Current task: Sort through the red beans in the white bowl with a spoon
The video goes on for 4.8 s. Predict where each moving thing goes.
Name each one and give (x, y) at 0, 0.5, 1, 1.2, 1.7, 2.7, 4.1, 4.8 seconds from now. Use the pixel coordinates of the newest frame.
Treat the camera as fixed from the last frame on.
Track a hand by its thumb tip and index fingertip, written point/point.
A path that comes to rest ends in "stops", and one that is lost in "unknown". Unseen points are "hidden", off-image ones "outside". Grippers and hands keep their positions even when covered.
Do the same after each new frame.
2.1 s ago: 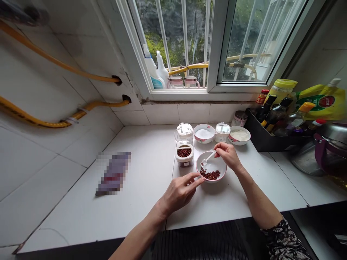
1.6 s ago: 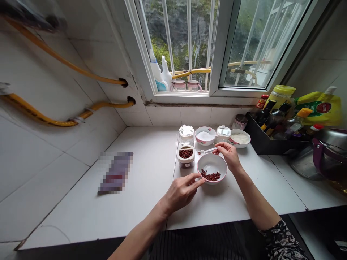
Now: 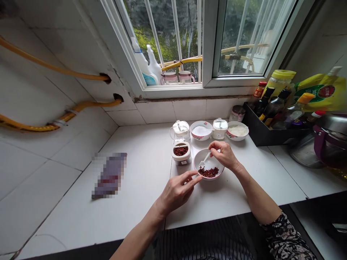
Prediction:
small white plastic spoon: (205, 160) (205, 157) (204, 152) (199, 145) (199, 142) (206, 157) (209, 147) (208, 160)
right hand: (211, 150)/(209, 152) (214, 147)/(212, 147) (212, 143)/(212, 144) (207, 140)/(207, 140) (213, 142)/(209, 141) (214, 148)/(212, 148) (216, 142)/(212, 143) (215, 149)/(211, 151)

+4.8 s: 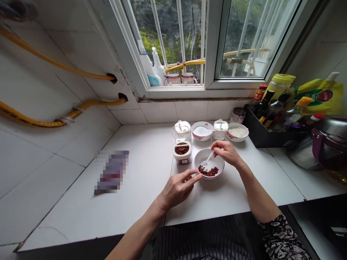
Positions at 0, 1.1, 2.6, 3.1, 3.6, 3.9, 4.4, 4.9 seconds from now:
small white plastic spoon: (208, 160) (192, 143) (207, 158) (206, 160) (209, 156) (206, 160) stops
right hand: (215, 149)/(211, 151) (203, 141)/(201, 142) (214, 148)/(212, 150) (213, 151)/(209, 153) (216, 148)/(213, 149) (212, 151)/(208, 154) (211, 150)/(209, 150) (212, 150)/(209, 153)

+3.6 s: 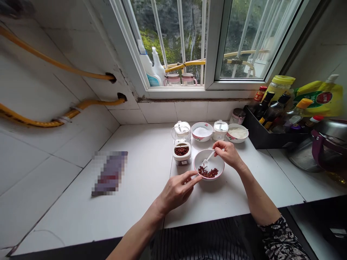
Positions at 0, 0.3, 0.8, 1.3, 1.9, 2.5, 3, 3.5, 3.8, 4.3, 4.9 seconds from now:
small white plastic spoon: (209, 157) (206, 161) (204, 161) (207, 160) (207, 158) (207, 158) (191, 142) (214, 152) (209, 162) (207, 159) (207, 158)
right hand: (216, 149)/(213, 150) (212, 152)/(208, 155) (212, 151)/(210, 152) (213, 151)/(209, 154) (215, 148)/(213, 149) (215, 149)/(212, 149) (202, 141)/(199, 142) (221, 144)/(217, 146) (213, 153)/(209, 157) (215, 150)/(212, 152) (215, 149)/(213, 150)

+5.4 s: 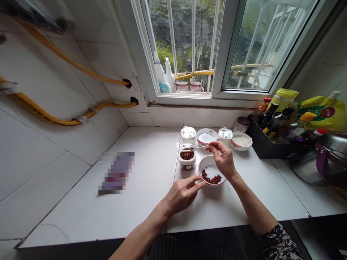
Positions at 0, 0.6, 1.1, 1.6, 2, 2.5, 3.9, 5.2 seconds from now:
small white plastic spoon: (198, 147) (213, 163) (208, 168) (211, 165) (212, 165) (211, 165) (213, 161) (209, 160)
right hand: (210, 146)/(208, 146) (221, 155)/(217, 157) (215, 159)/(213, 162) (219, 157)/(216, 158) (220, 156)/(216, 158) (219, 157)/(216, 158) (219, 153)/(216, 156) (217, 152)/(216, 153)

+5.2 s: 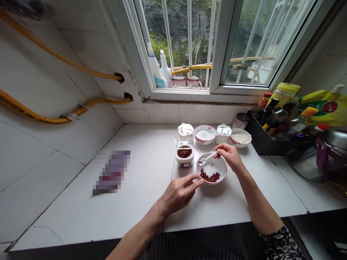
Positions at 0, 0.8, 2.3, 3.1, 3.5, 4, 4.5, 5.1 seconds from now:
small white plastic spoon: (207, 158) (211, 155) (210, 163) (201, 147) (198, 146) (220, 169) (211, 163) (208, 166)
right hand: (216, 150)/(215, 150) (220, 148)/(216, 150) (219, 154)/(216, 156) (211, 142)/(210, 143) (212, 146)/(206, 147) (224, 159)/(221, 165) (220, 154)/(216, 157) (216, 157)/(213, 160)

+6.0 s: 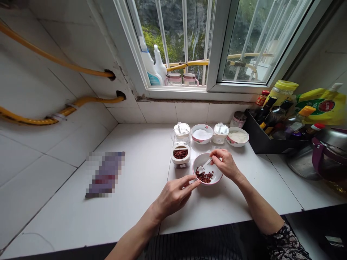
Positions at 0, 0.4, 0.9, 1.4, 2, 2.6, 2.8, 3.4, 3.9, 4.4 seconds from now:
small white plastic spoon: (204, 165) (204, 164) (203, 164) (203, 165) (189, 147) (207, 163) (203, 169) (205, 162) (195, 146) (206, 154)
right hand: (213, 156)/(210, 159) (213, 156)/(210, 158) (212, 156)/(210, 158) (212, 156)/(210, 158) (200, 145)/(197, 146) (214, 152)/(211, 155) (209, 157)/(205, 159) (212, 152)/(210, 153) (206, 143)/(204, 143) (216, 148)/(211, 149)

